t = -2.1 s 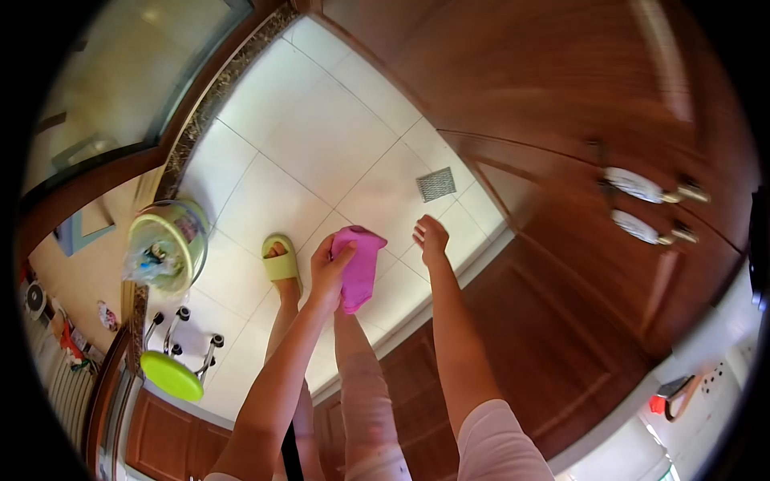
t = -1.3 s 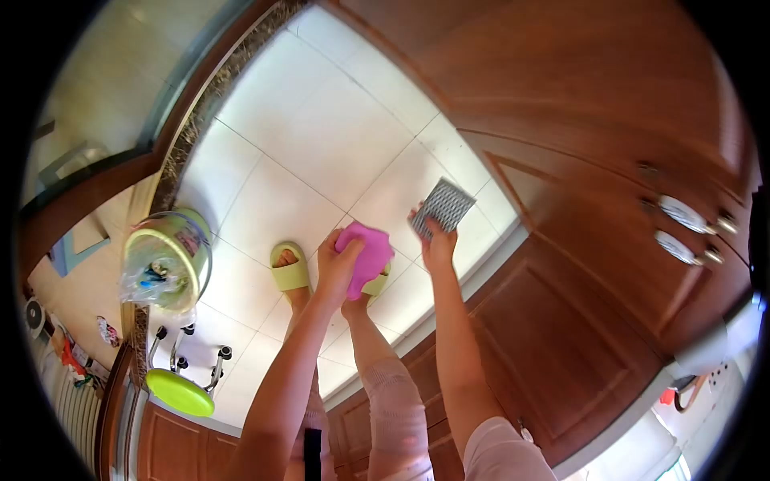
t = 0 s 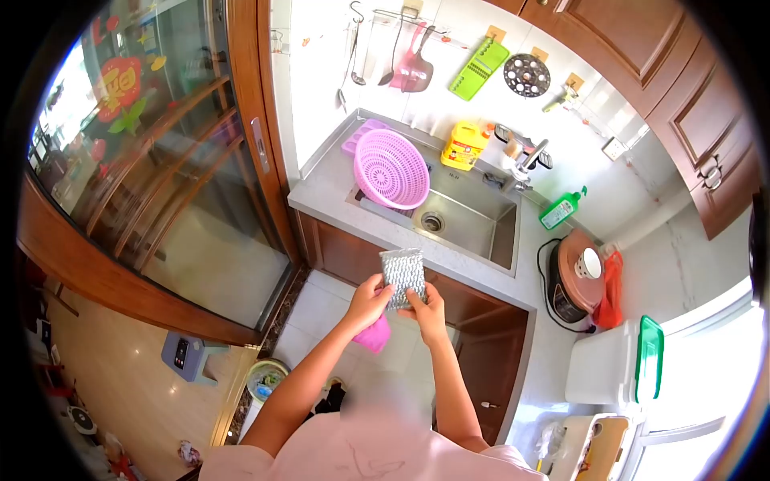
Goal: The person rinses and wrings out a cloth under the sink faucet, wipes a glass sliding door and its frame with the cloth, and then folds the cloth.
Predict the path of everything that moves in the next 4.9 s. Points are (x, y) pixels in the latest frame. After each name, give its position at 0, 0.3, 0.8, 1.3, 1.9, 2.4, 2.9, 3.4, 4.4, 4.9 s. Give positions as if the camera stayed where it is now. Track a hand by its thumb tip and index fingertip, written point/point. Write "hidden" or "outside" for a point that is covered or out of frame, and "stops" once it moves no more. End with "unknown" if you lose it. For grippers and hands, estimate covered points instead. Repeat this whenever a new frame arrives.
pink cleaning cloth: (373, 333) (355, 333) (305, 295) (327, 253) (431, 225) (445, 218) (454, 230) (436, 221) (445, 243) (448, 237)
silver scouring pad: (403, 277) (401, 274) (327, 181) stops
left hand: (393, 287)/(394, 281) (368, 287)/(369, 290) (289, 260)/(293, 261) (305, 223)/(311, 227) (427, 204)/(427, 212) (442, 214)/(432, 209) (441, 202)/(436, 203) (438, 204)/(429, 207) (442, 214)/(444, 207) (447, 206)/(444, 212)
right hand: (410, 290)/(409, 284) (405, 285)/(403, 280) (341, 207)/(341, 206) (340, 219)/(326, 227) (444, 212)/(440, 213) (467, 218)/(465, 217) (482, 232)/(480, 231) (451, 232)/(462, 225) (466, 223)/(458, 224) (475, 221)/(467, 220)

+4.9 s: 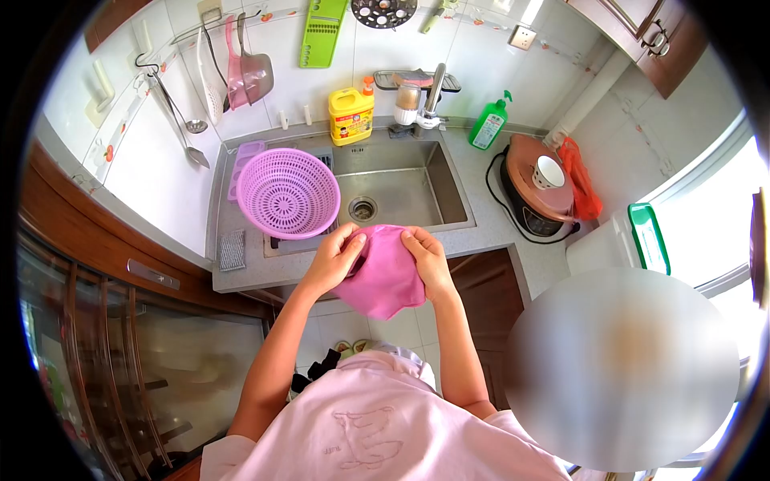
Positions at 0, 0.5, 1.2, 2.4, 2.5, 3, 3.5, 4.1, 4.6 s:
pink cleaning cloth: (384, 269) (361, 254) (376, 242) (416, 165) (419, 163) (419, 165) (413, 167) (408, 163) (409, 172)
left hand: (363, 236)/(364, 242) (344, 220)/(346, 231) (351, 232)/(358, 236) (411, 151)/(413, 151) (413, 147)/(415, 148) (410, 144)/(415, 146) (411, 156)/(415, 156) (407, 145)/(418, 148) (403, 156)/(411, 158)
right hand: (405, 232)/(394, 234) (366, 270)/(381, 239) (408, 244)/(388, 235) (449, 128)/(446, 126) (447, 119)/(444, 118) (439, 134)/(431, 138) (417, 148)/(412, 147) (413, 158)/(408, 157) (414, 149)/(421, 144)

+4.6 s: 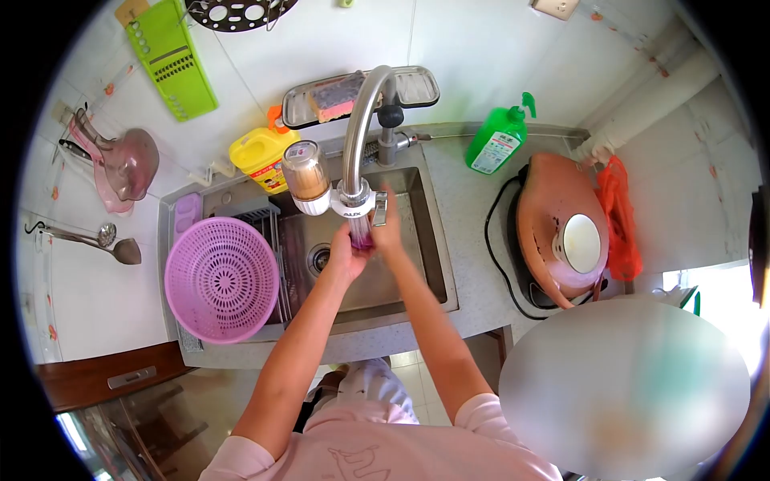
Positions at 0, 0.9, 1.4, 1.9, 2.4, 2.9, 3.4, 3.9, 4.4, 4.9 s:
pink cleaning cloth: (361, 239) (357, 242) (354, 244) (355, 254) (352, 261) (350, 268) (349, 270) hidden hidden hidden
left hand: (352, 217)/(367, 214) (368, 218)/(374, 215) (330, 225)/(352, 221) (339, 239)/(363, 236) (355, 241)/(372, 243) (337, 244)/(345, 263) (338, 246)/(341, 264) (348, 254)/(354, 246) (352, 256)/(371, 284) (355, 258)/(360, 290)
right hand: (370, 200)/(385, 184) (372, 217)/(369, 208) (365, 225)/(358, 231) (375, 232)/(367, 248) (368, 239)/(377, 226) (371, 254)/(357, 252) (375, 262)/(360, 259) (365, 259)/(355, 255) (383, 237)/(370, 260) (378, 244)/(377, 261)

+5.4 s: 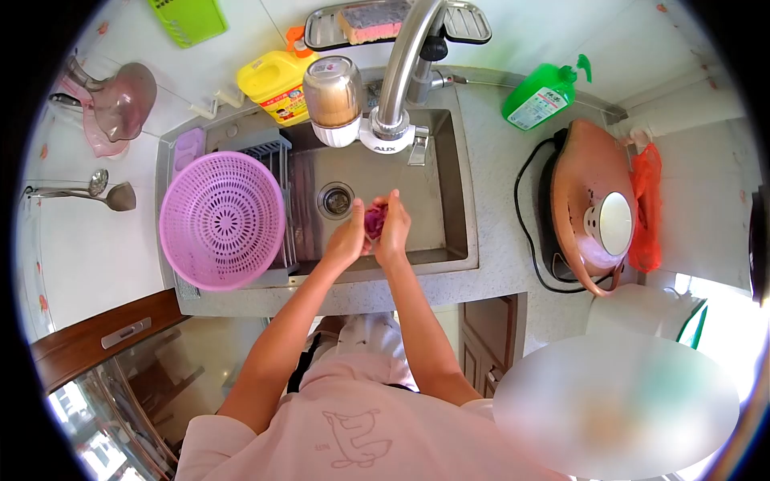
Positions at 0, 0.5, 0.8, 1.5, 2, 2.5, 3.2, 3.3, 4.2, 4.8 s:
pink cleaning cloth: (374, 222) (344, 234) (300, 267) (263, 306) (251, 342) (197, 310) (204, 303) (202, 330) (204, 350) (192, 393)
left hand: (356, 201)/(371, 235) (293, 219)/(307, 218) (225, 241)/(245, 240) (193, 298)/(201, 251) (202, 349)/(197, 303) (131, 294)/(129, 279) (148, 264)/(158, 260) (183, 254)/(195, 240) (165, 334)/(184, 318) (181, 382)/(142, 343)
right hand: (393, 193)/(378, 202) (397, 222)/(387, 217) (377, 256)/(376, 277) (341, 289)/(346, 241) (331, 323)/(320, 282) (291, 315)/(275, 282) (216, 307)/(211, 285) (187, 305)/(190, 291) (195, 329)/(206, 310) (164, 383)/(179, 374)

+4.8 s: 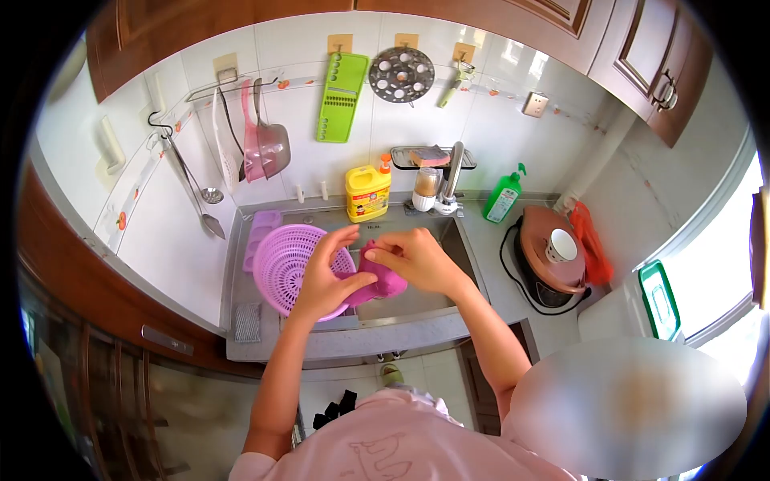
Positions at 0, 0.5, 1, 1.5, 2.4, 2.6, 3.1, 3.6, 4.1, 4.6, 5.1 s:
pink cleaning cloth: (378, 278) (373, 262) (395, 246) (392, 304) (329, 316) (300, 354) (293, 425) outside outside outside outside
left hand: (372, 268)/(357, 234) (378, 231)/(366, 221) (355, 219)/(356, 218) (367, 280)/(376, 281) (290, 318)/(288, 304) (251, 332)/(254, 330) (247, 443)/(262, 411) outside outside outside outside
right hand: (372, 254)/(382, 254) (405, 268)/(407, 252) (427, 232)/(435, 237) (434, 244)/(411, 258) (366, 300)/(354, 286) (333, 298)/(320, 301) (323, 357)/(301, 363) outside/(377, 472) outside outside (305, 470)/outside

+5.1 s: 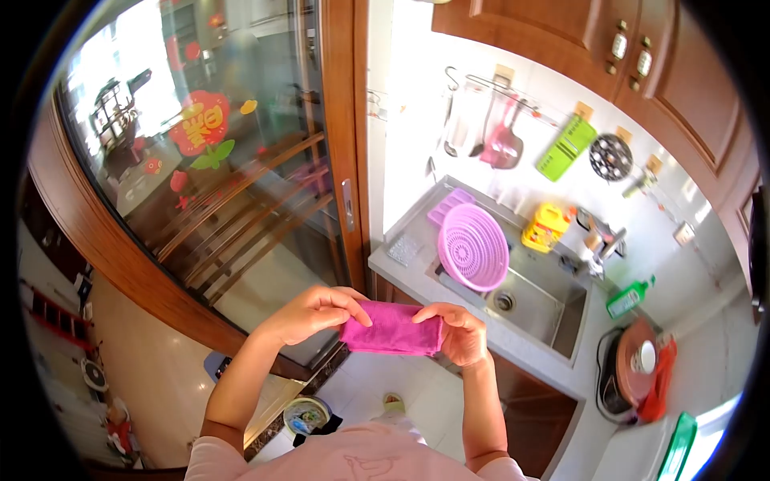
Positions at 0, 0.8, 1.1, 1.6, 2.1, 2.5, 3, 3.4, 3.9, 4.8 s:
pink cleaning cloth: (392, 328) (318, 230) (289, 224) (210, 167) (230, 129) (186, 197) (177, 212) (120, 132) (166, 51) (179, 153)
left hand: (350, 319)/(364, 326) (309, 240)/(313, 220) (258, 244)/(258, 225) (147, 250)/(147, 234) (153, 245)/(143, 225) (155, 249)/(144, 231) (155, 251)/(143, 238) (102, 198)/(92, 183) (115, 202)/(96, 191) (117, 198)/(103, 185)
right hand: (444, 320)/(420, 318) (322, 227)/(317, 223) (300, 207)/(295, 206) (204, 187)/(196, 157) (226, 132)/(230, 107) (194, 195)/(175, 185) (186, 223)/(163, 221) (129, 149)/(112, 130) (167, 70)/(152, 45) (174, 180)/(160, 167)

